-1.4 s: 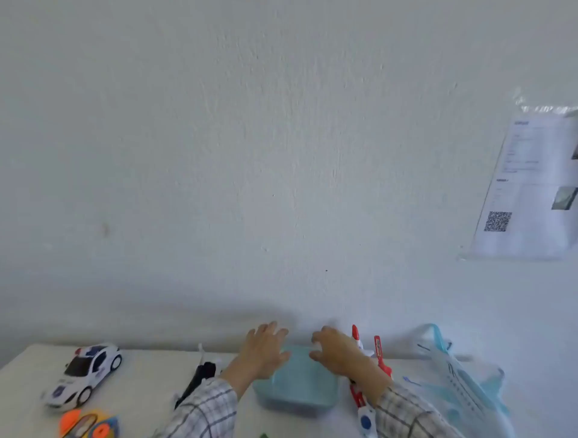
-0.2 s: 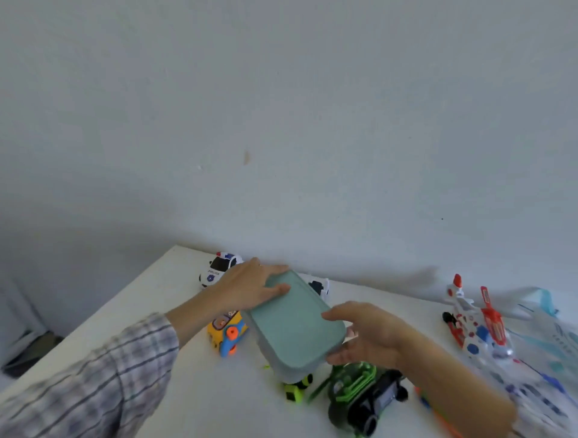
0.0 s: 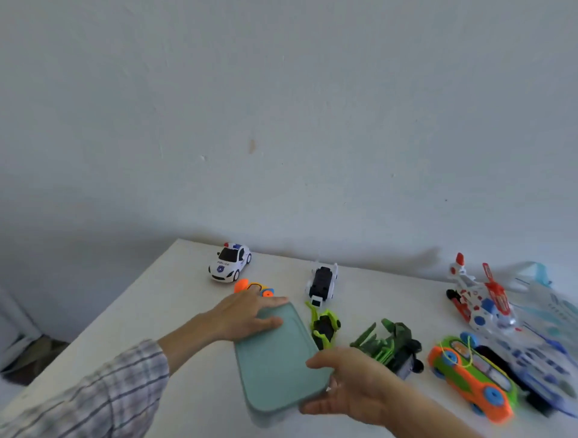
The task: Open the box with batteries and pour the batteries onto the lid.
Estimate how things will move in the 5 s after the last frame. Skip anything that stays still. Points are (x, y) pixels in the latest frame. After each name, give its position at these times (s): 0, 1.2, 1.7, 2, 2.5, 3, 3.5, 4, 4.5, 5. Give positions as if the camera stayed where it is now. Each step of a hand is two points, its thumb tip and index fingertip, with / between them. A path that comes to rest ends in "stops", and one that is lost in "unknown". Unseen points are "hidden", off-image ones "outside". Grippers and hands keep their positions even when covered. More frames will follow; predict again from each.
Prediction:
teal box lid: (278, 359) (251, 381) (290, 378) (309, 369) (307, 372) (308, 364) (306, 363) (305, 361) (299, 351) (254, 352)
clear plastic box: (275, 414) hidden hidden hidden hidden hidden (302, 420) (302, 415) (312, 384) (351, 379)
lime green robot dog: (323, 327) (308, 328) (382, 340) (408, 343) (414, 350) stops
dark green toy helicopter: (390, 350) (390, 350) (432, 353) (461, 361) (466, 367) stops
green and orange toy phone car: (472, 378) (472, 378) (478, 366) (514, 378) (519, 383) stops
left hand: (287, 319)/(293, 295) (264, 335)/(266, 326) (300, 343)/(301, 327) (317, 334)/(319, 323) (341, 315)/(336, 318) (338, 304)/(333, 314) (347, 376)/(319, 317) (344, 384)/(323, 317) (323, 355)/(324, 308) (253, 332)/(271, 353)
right hand: (305, 375)/(300, 373) (309, 360)/(302, 338) (387, 407)/(380, 373) (415, 407)/(407, 377) (351, 348)/(349, 342) (340, 354)/(354, 348) (346, 368)/(342, 358) (341, 382)/(325, 361) (331, 363)/(328, 362) (385, 373)/(383, 360)

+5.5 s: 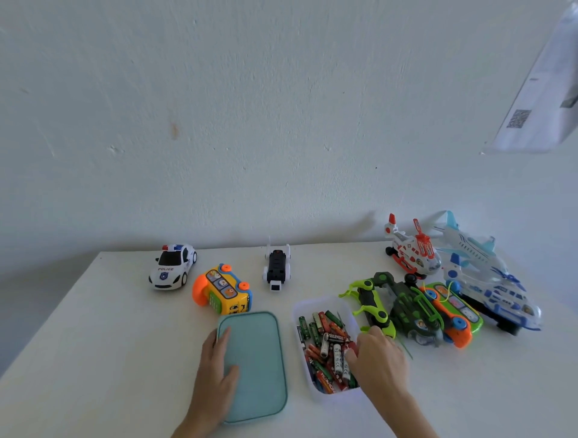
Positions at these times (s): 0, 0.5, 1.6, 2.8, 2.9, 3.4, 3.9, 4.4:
yellow toy bus: (222, 290) (222, 290) (203, 283) stops
red-handled screwdriver: (352, 350) hidden (270, 303) (268, 307) stops
pair of orange and dark batteries: hidden hidden hidden hidden hidden hidden (305, 309) (246, 344)
pair of white and black batteries: hidden hidden hidden hidden hidden hidden (333, 372) (308, 330)
left hand: (236, 366)/(230, 326) (251, 374)/(246, 334) (231, 325)/(198, 292) (306, 317)/(320, 303) (311, 315)/(329, 314) (316, 310)/(319, 313) (304, 309)/(303, 302) (246, 361)/(249, 338)
right hand: (351, 342)/(356, 348) (368, 358)/(357, 353) (293, 295)/(288, 297) (321, 361)/(338, 358) (319, 352)/(334, 348) (337, 375)/(330, 350) (339, 359)/(330, 352) (314, 333)/(315, 335)

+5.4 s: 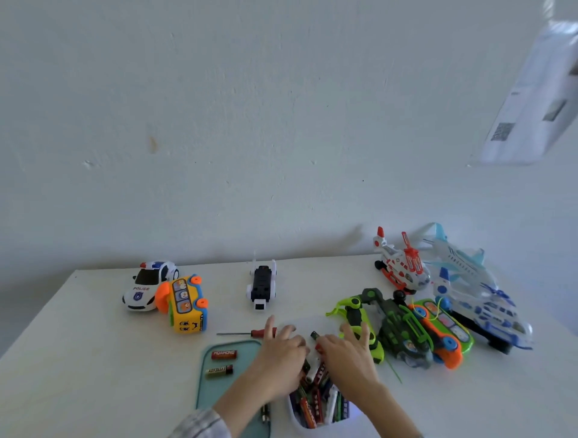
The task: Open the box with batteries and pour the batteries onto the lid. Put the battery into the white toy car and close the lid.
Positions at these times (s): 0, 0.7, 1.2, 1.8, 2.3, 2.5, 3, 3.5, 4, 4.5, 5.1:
bunch of green and orange batteries: hidden hidden (229, 389) (202, 414) (225, 418) (225, 418) (225, 418) (225, 418) hidden hidden hidden
bunch of green and red batteries: hidden hidden (321, 338) (233, 384) hidden hidden hidden (239, 384) (239, 384) (239, 384) hidden
bunch of green and black batteries: hidden hidden hidden hidden hidden hidden hidden (283, 349) (234, 411) stops
bunch of red and blue batteries: hidden hidden hidden (321, 376) (315, 370) (315, 373) (320, 383) (318, 378) (313, 363) (245, 345) (244, 366)
left hand: (297, 362)/(308, 345) (291, 358)/(298, 356) (230, 433)/(228, 392) (231, 421)/(222, 389) (276, 358)/(290, 341) (282, 345)/(290, 344) (289, 355)/(280, 361) (275, 339)/(278, 335) outside/(229, 408) (228, 405)/(226, 373) (235, 404)/(232, 368)
right hand: (329, 372)/(325, 362) (340, 350)/(329, 346) (322, 359)/(325, 349) (246, 379)/(245, 371) (321, 365)/(305, 350) (322, 371)/(306, 351) (329, 376)/(323, 365) (332, 369)/(326, 368) (325, 358)/(308, 353) (264, 346)/(257, 335) (302, 381)/(291, 370)

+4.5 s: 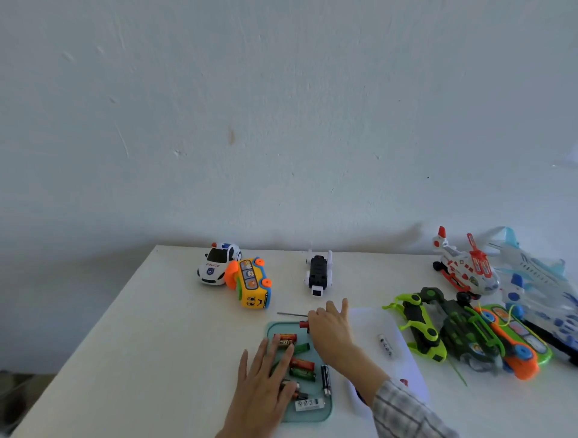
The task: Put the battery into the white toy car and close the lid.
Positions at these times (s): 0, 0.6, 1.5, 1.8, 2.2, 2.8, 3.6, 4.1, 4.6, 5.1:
bunch of red and blue batteries: (305, 325) (307, 344) stops
pair of green batteries: hidden hidden hidden hidden (394, 397) (376, 358) hidden hidden (297, 327) (297, 327)
left hand: (290, 375)/(286, 348) (300, 374)/(294, 343) (363, 372)/(355, 364) (361, 372)/(354, 365) (356, 365)/(352, 370) (293, 344)/(282, 346) (288, 325)/(286, 312) (315, 341)/(325, 325) (370, 385)/(390, 377) (357, 365)/(361, 371)
right hand: (324, 328)/(316, 317) (363, 363)/(352, 352) (407, 379)/(391, 372) (399, 382)/(400, 377) (397, 385)/(388, 384) (375, 377)/(370, 368) (319, 327)/(315, 316) (354, 347)/(357, 328) (401, 389)/(403, 374) (396, 389)/(400, 374)

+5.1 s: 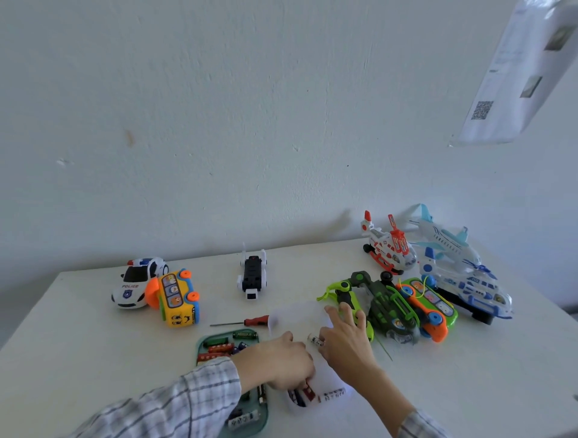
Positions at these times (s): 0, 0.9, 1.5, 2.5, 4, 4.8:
bunch of red batteries: (303, 392) (215, 394) (208, 419) hidden hidden (215, 421)
bunch of white and black batteries: (316, 340) (314, 383) (302, 348) (234, 386) stops
left hand: (292, 365)/(298, 369) (225, 396)/(222, 387) (209, 432)/(218, 398) (224, 419)/(209, 375) (229, 421)/(228, 379) (228, 420)/(215, 374)
right hand: (333, 378)/(335, 364) (323, 393)/(313, 381) (312, 351)/(313, 354) (279, 337)/(273, 341) (249, 388)/(244, 385) (284, 354)/(283, 348)

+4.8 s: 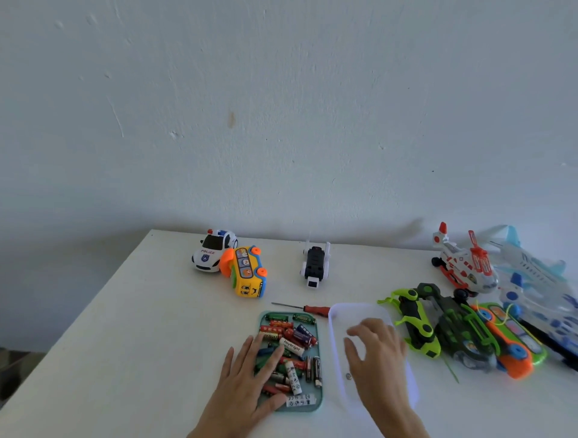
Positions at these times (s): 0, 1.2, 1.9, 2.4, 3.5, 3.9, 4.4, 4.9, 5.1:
clear plastic box: (370, 356) (396, 279) (359, 255) (354, 272) (360, 274) stops
white and black robot dog toy: (315, 264) (315, 264) (299, 254) (297, 299) (358, 357) (351, 361) (355, 361) (369, 363) (336, 338)
white slotted battery cover: hidden hidden (308, 253) (306, 296) (375, 358) (366, 361) (369, 361) (399, 331) (401, 346)
left hand: (282, 391)/(273, 347) (336, 283)/(322, 251) (302, 252)/(290, 270) (298, 294)/(292, 306) (370, 380)/(352, 328) (359, 383)/(354, 337) (365, 382)/(357, 338) (364, 378)/(354, 334) (328, 355)/(322, 315)
right hand: (347, 345)/(347, 339) (441, 297)/(417, 279) (384, 270)/(377, 272) (374, 285)/(376, 288) (373, 379)/(361, 339) (367, 378)/(360, 346) (367, 378)/(361, 344) (387, 338)/(382, 317) (386, 359)/(384, 322)

